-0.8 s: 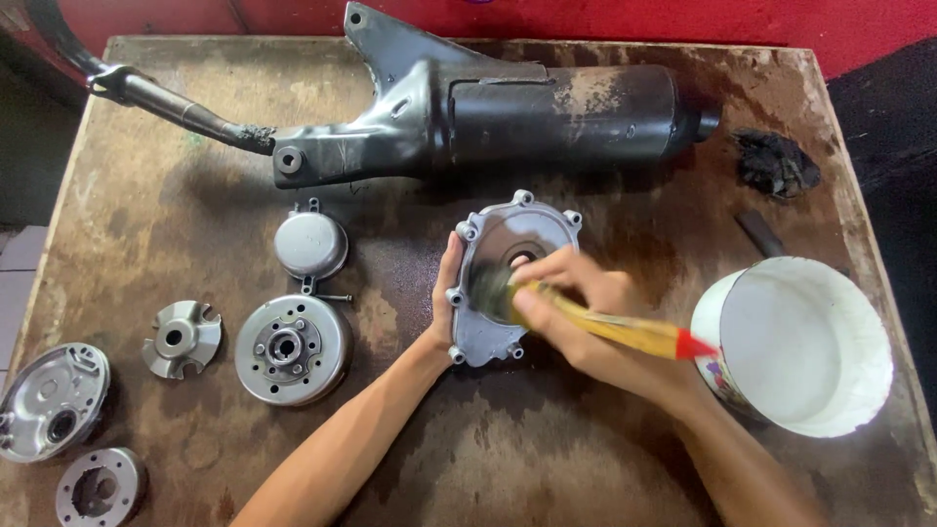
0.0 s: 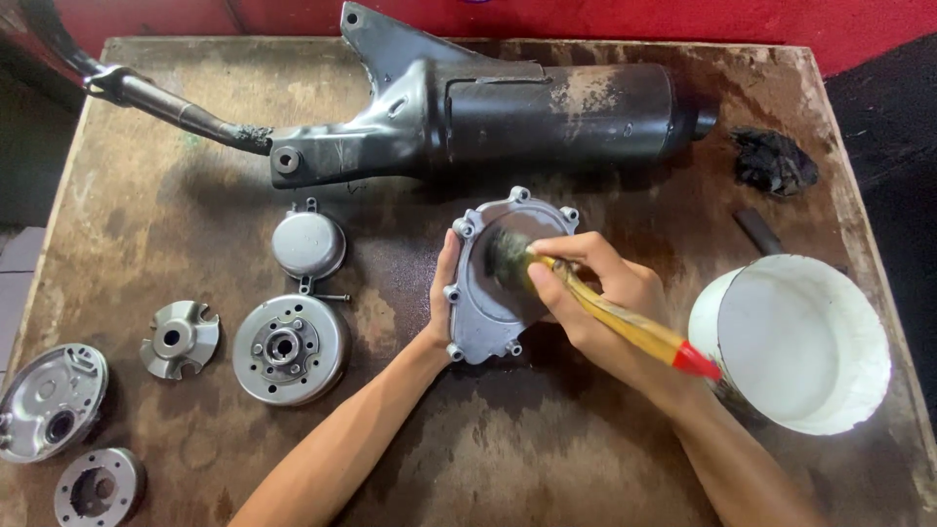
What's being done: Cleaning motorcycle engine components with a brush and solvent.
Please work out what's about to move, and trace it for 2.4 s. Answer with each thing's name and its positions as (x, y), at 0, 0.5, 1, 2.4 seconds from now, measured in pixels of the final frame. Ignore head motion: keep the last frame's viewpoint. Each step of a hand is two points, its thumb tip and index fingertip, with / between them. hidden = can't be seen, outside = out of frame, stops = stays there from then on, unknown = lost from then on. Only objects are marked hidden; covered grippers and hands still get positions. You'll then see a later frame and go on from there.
yellow paintbrush with red tip: (603, 312) (589, 326) (573, 343) (586, 329)
right hand: (534, 283)/(533, 265) (514, 330)/(511, 315) (503, 335)/(497, 311) (523, 283)/(528, 258)

